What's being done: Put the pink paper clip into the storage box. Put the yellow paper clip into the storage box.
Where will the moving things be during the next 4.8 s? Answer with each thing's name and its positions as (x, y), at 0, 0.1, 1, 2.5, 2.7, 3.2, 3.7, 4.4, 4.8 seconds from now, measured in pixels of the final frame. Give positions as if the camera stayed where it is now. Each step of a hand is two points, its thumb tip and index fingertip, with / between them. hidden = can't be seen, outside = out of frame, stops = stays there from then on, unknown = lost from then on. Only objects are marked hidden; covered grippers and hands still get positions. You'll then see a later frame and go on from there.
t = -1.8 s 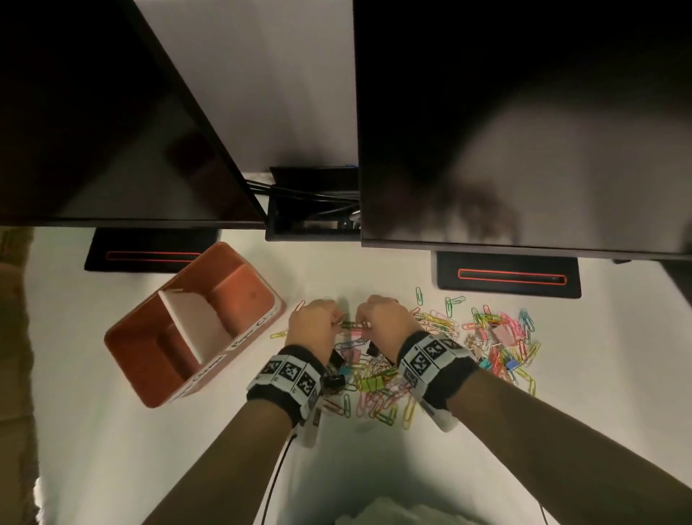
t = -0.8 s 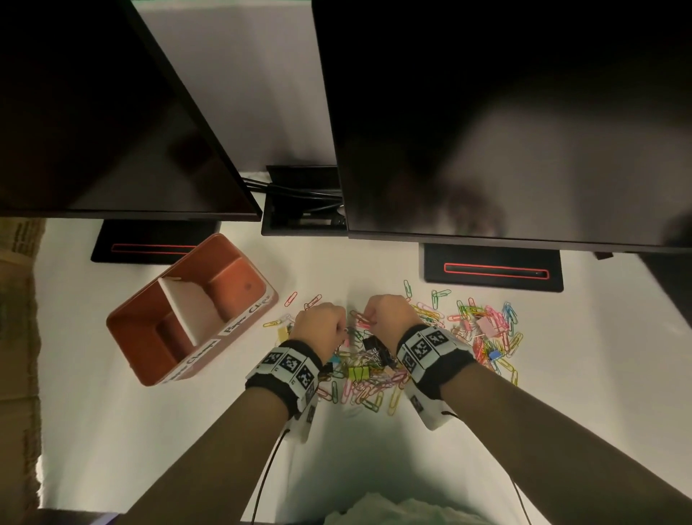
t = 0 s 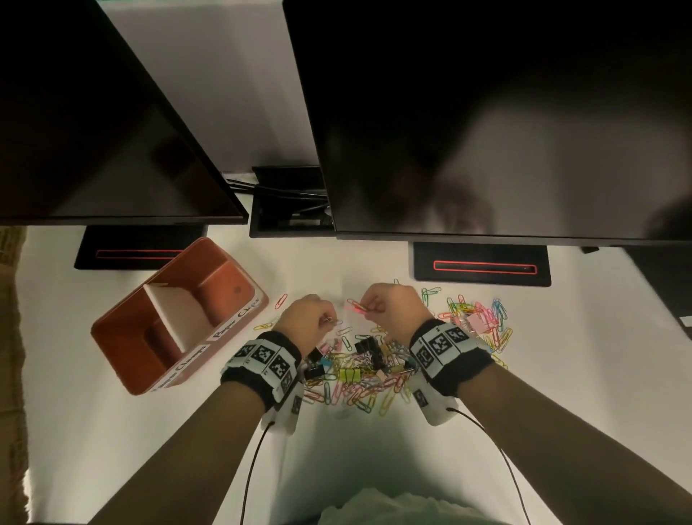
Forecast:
pink paper clip: (357, 306) (366, 299) (372, 323) hidden hidden hidden hidden hidden hidden
yellow binder clip: (274, 338) (274, 338) (274, 338) hidden hidden (281, 326) (292, 316) (315, 322) hidden
bunch of green and coloured paper clips: hidden hidden hidden hidden hidden hidden hidden (278, 336) (262, 375)
left hand: (335, 321)/(334, 321) (343, 323)/(344, 320) (340, 333)/(345, 325) (270, 350)/(271, 315) (284, 352)/(285, 322) (282, 332)/(283, 313) (271, 348)/(276, 319) (273, 338)/(276, 334) (256, 385)/(262, 373)
right hand: (366, 314)/(362, 307) (376, 306)/(371, 299) (384, 323)/(372, 320) (306, 305)/(294, 287) (311, 309)/(276, 300) (328, 319)/(323, 322) (333, 317)/(323, 319) (324, 303)/(314, 307) (294, 332)/(291, 335)

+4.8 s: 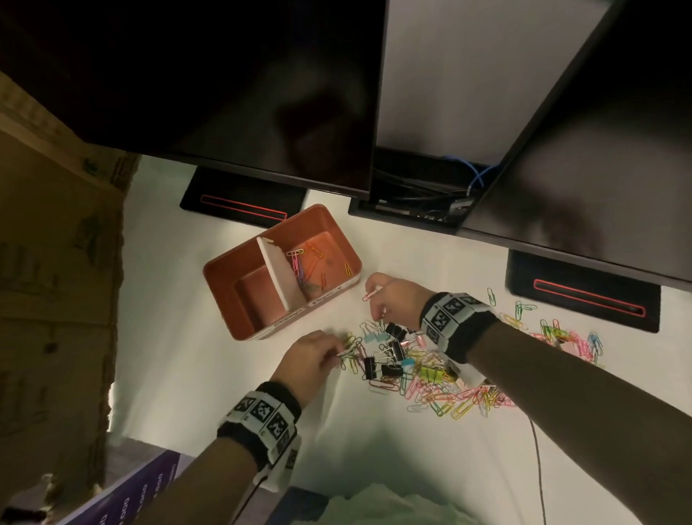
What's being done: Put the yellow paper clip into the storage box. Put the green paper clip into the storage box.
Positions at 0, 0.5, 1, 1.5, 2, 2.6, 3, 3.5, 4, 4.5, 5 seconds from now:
pink paper clip: (372, 293) (378, 324) (384, 324) hidden hidden hidden hidden hidden hidden hidden hidden
black binder clip: (370, 367) (370, 367) (370, 367) (370, 367) (370, 367) (364, 353) (330, 351) (315, 329) stops
black binder clip: hidden hidden hidden hidden hidden (406, 351) (402, 328) (408, 281) stops
black binder clip: hidden hidden hidden hidden hidden hidden (406, 336) (405, 298) stops
bunch of coloured paper clips: hidden hidden hidden hidden hidden (368, 341) (368, 341) (363, 342) (351, 349) (354, 358) (353, 357)
left hand: (339, 358)/(346, 348) (348, 346)/(348, 339) (343, 340)/(343, 338) (328, 320)/(330, 316) (338, 309)/(341, 299) (364, 363)/(359, 358) (344, 358)/(344, 339) (359, 344)/(362, 342) (349, 353)/(351, 353) (354, 358)/(357, 353) (348, 355)/(352, 351)
right hand: (383, 316)/(378, 319) (388, 324)/(377, 323) (389, 320)/(384, 321) (355, 263)/(350, 262) (369, 321)/(368, 308) (408, 343)/(405, 340) (410, 327)/(403, 322) (379, 346)/(379, 325) (390, 333)/(388, 336) (375, 323)/(375, 326) (366, 310)/(364, 306)

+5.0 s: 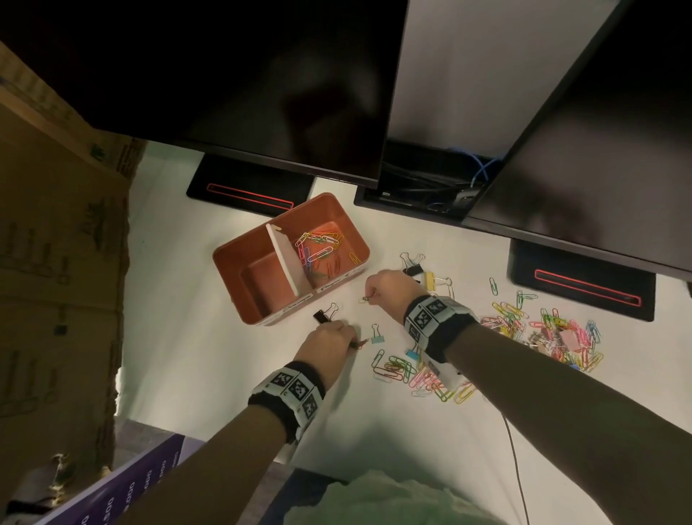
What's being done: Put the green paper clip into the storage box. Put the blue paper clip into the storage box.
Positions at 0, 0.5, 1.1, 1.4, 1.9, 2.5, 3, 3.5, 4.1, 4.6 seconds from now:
bunch of coloured paper clips: (359, 343) (356, 348) (356, 347) (356, 347) (357, 342) (321, 250) hidden hidden hidden hidden
left hand: (354, 341)/(358, 338) (350, 344)/(353, 343) (351, 348)/(353, 346) (350, 348)/(353, 344) (353, 343)/(356, 340) (323, 261)/(331, 230) (383, 383)/(388, 358) (385, 370)/(386, 373) (431, 402)/(419, 399) (412, 364)/(415, 347)
right hand: (371, 297)/(369, 294) (388, 335)/(378, 318) (391, 369)/(393, 360) (399, 365)/(391, 358) (394, 359)/(391, 359) (333, 249)/(334, 227) (449, 407)/(437, 378) (466, 402)/(453, 374) (446, 402)/(422, 346) (443, 371)/(440, 356)

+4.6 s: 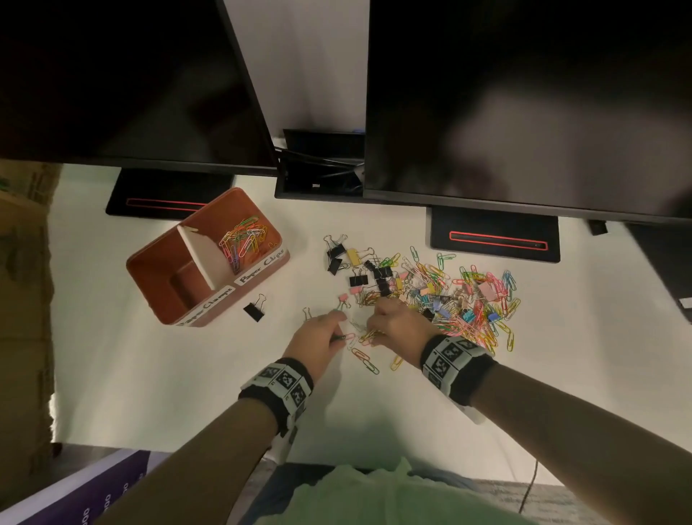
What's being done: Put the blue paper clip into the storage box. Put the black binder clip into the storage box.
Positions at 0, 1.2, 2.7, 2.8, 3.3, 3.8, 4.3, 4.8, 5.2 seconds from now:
black binder clip: (336, 250) (336, 250) (331, 239) (331, 238) (321, 253) (330, 250) stops
black binder clip: (334, 265) (334, 265) hidden (317, 238) (311, 242) (311, 236) stops
pink binder clip: hidden hidden (351, 289) (351, 289) (351, 289) (351, 289) (351, 289) (345, 279) (340, 271)
left hand: (343, 339)/(346, 323) (329, 323)/(331, 318) (333, 268)/(333, 250) (333, 266)/(334, 232) (326, 277)/(325, 249) (333, 263)/(321, 257) (329, 271)/(329, 273) (365, 296)/(359, 288) (345, 291)/(348, 290)
right hand: (373, 340)/(371, 328) (364, 310)/(365, 303) (372, 297)/(367, 284) (381, 282)/(371, 270) (386, 289)/(375, 271) (378, 284)/(374, 275) (387, 282)/(384, 285) (389, 273)/(379, 263) (388, 275)/(384, 279)

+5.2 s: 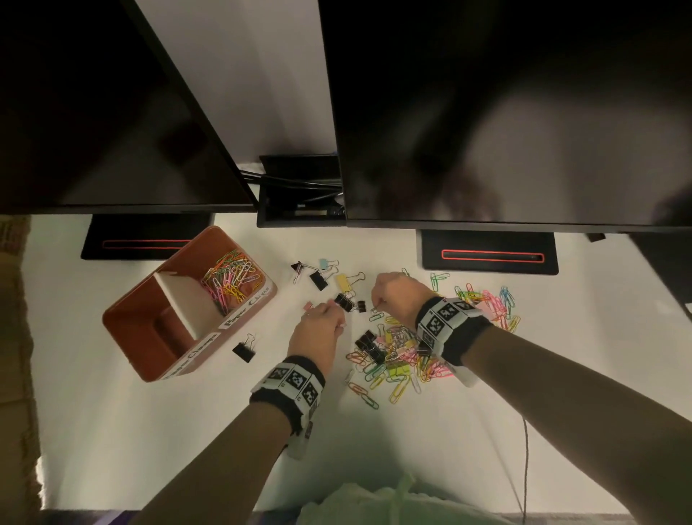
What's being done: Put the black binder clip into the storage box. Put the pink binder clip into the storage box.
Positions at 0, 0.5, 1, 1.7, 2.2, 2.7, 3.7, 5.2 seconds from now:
left hand: (337, 323)/(340, 321) (339, 327)/(337, 327) (361, 357)/(362, 348) (345, 348)/(344, 345) (353, 344)/(356, 334) (346, 341)/(345, 336) (240, 295)/(244, 278) (385, 368)/(376, 345)
right hand: (381, 302)/(377, 306) (389, 305)/(383, 308) (377, 319)/(376, 319) (402, 306)/(400, 307) (394, 322)/(391, 319) (394, 322)/(390, 320) (254, 286)/(252, 271) (393, 314)/(386, 315)

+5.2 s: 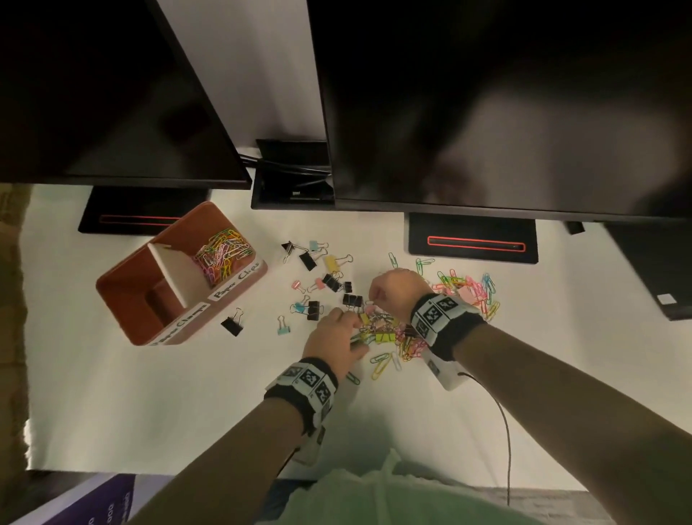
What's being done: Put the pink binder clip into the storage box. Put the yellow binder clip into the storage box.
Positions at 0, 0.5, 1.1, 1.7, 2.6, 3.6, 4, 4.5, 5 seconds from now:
bunch of green and yellow paper clips: (358, 340) (349, 327) (344, 328) (345, 326) (340, 326) (191, 246) hidden hidden hidden
left hand: (368, 345)/(360, 324) (344, 329)/(345, 324) (337, 330)/(341, 321) (335, 322)/(340, 319) (330, 321)/(334, 319) (181, 251)/(181, 234) (287, 325)/(294, 308) (369, 338)/(375, 305) (362, 330)/(372, 320)
right hand: (377, 294)/(371, 296) (387, 289)/(381, 284) (380, 298)/(373, 292) (375, 306)/(372, 304) (387, 284)/(388, 285) (201, 238)/(206, 218) (328, 310)/(330, 310) (406, 327)/(396, 310) (402, 341)/(387, 319)

